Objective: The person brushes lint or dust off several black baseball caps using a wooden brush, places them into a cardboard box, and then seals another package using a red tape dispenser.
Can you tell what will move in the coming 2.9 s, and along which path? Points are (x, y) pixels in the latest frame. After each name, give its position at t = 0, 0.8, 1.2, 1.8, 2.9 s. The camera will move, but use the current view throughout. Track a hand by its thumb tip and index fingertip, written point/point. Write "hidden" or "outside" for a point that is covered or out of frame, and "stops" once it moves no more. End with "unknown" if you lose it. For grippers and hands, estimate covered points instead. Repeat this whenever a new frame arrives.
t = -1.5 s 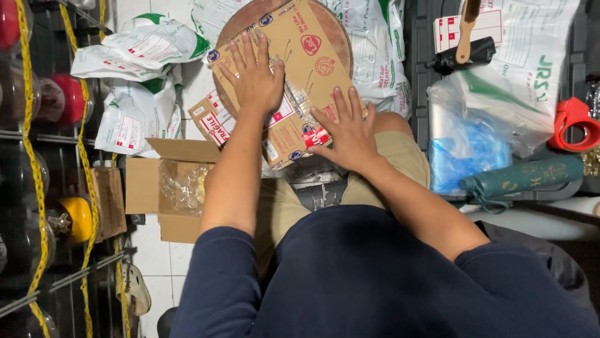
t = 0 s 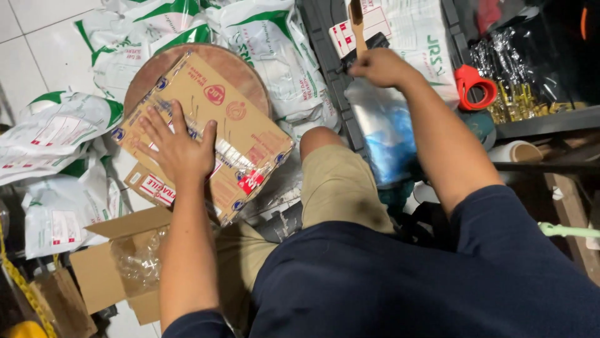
red tape dispenser: (474, 89) (478, 76) (491, 49) (247, 93) (155, 222)
left hand: (212, 122)/(175, 101) (219, 102)/(182, 85) (211, 112)/(173, 92) (188, 146)/(153, 129) (163, 172)/(135, 155)
right hand: (349, 72)/(353, 74) (449, 81)/(451, 84) (485, 69)/(481, 61) (311, 97)/(305, 90) (198, 212)/(194, 201)

